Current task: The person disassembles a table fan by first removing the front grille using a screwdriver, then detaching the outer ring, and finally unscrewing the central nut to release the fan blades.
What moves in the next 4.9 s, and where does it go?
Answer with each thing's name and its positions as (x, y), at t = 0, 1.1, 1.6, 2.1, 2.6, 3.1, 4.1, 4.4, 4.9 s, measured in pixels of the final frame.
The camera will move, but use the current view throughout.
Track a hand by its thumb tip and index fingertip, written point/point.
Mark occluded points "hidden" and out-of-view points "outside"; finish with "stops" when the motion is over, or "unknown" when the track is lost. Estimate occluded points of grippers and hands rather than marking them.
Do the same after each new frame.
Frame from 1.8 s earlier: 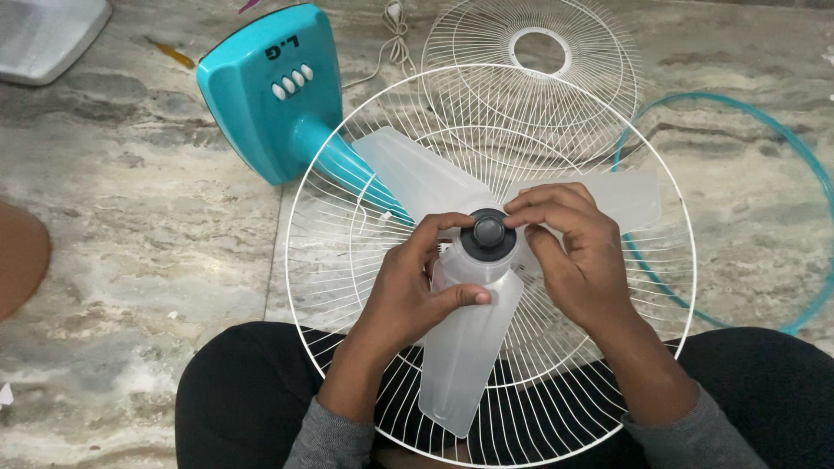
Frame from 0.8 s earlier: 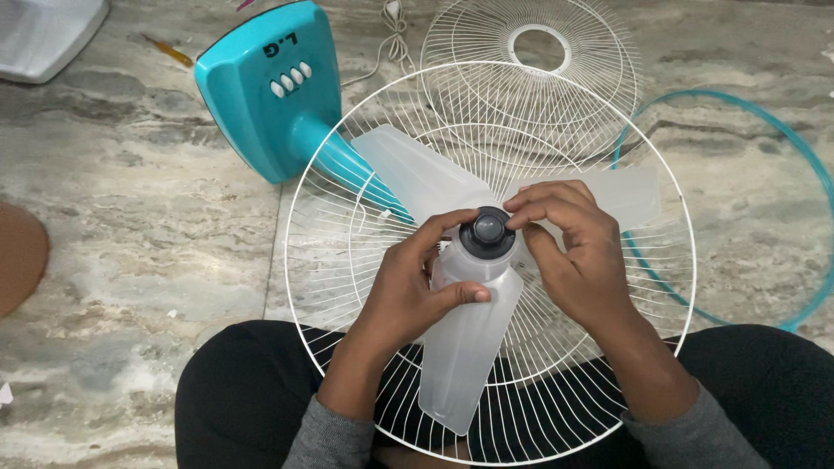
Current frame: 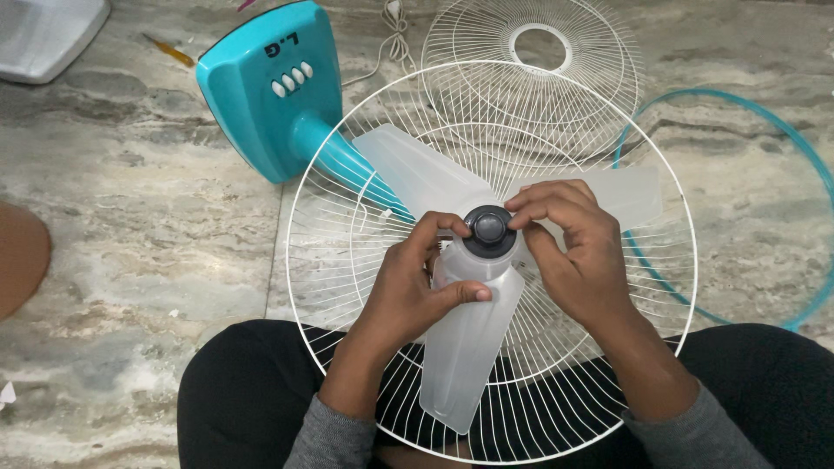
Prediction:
black round blade nut: (489, 231) (488, 231) (479, 222) (478, 221) (476, 222) (479, 224) (470, 219) stops
left hand: (496, 298)/(467, 231) (495, 298)/(468, 202) (470, 249)/(454, 197) (473, 237)/(468, 206) (472, 231)/(467, 207) (465, 230)/(474, 199) (463, 232)/(457, 196) (454, 222)/(447, 200) (466, 234)/(460, 203)
right hand: (527, 224)/(509, 224) (524, 225)/(509, 202) (487, 242)/(487, 194) (480, 238)/(485, 203) (477, 237)/(480, 205) (471, 237)/(496, 192) (484, 226)/(483, 197) (493, 219)/(492, 187) (478, 236)/(480, 196)

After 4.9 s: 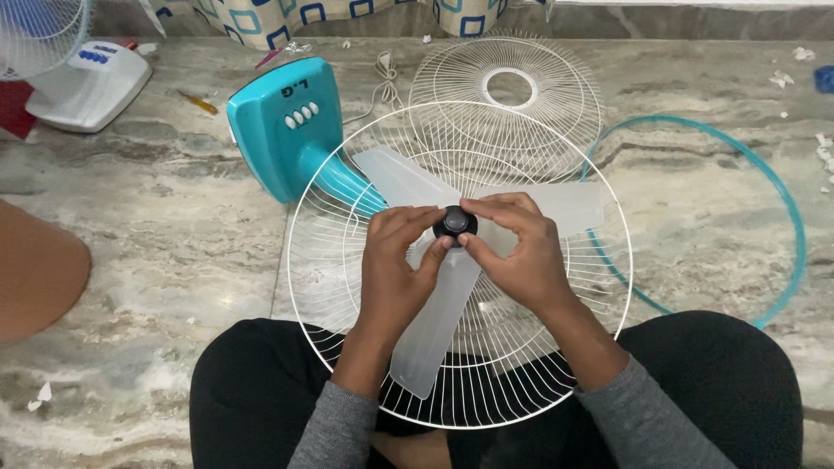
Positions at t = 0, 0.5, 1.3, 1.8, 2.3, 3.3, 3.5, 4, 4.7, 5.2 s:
black round blade nut: (455, 225) (460, 216) (560, 178) (701, 160) (689, 172) (633, 213) (639, 210) (635, 216) stops
left hand: (449, 241)/(443, 213) (454, 223)/(451, 197) (543, 187)/(538, 161) (683, 153)/(677, 145) (680, 164)/(672, 169) (622, 151)/(619, 186) (635, 146)/(629, 179) (676, 96)/(646, 103) (476, 183)/(459, 153) (449, 200)/(440, 177)
right hand: (461, 242)/(461, 206) (468, 231)/(468, 203) (581, 182)/(580, 154) (714, 167)/(715, 152) (700, 177)/(703, 170) (635, 212)/(630, 206) (637, 204)/(634, 203) (668, 151)/(661, 149) (546, 188)/(542, 171) (499, 214)/(496, 198)

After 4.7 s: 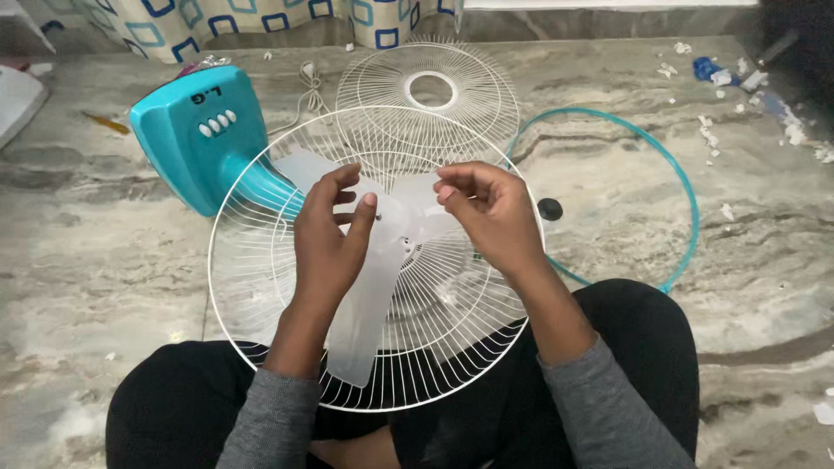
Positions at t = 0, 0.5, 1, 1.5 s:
left hand: (375, 193)/(357, 164) (352, 212)/(340, 189) (480, 275)/(445, 282) (509, 290)/(501, 285)
right hand: (444, 193)/(440, 176) (404, 221)/(401, 206) (375, 144)/(375, 131) (353, 173)/(358, 175)

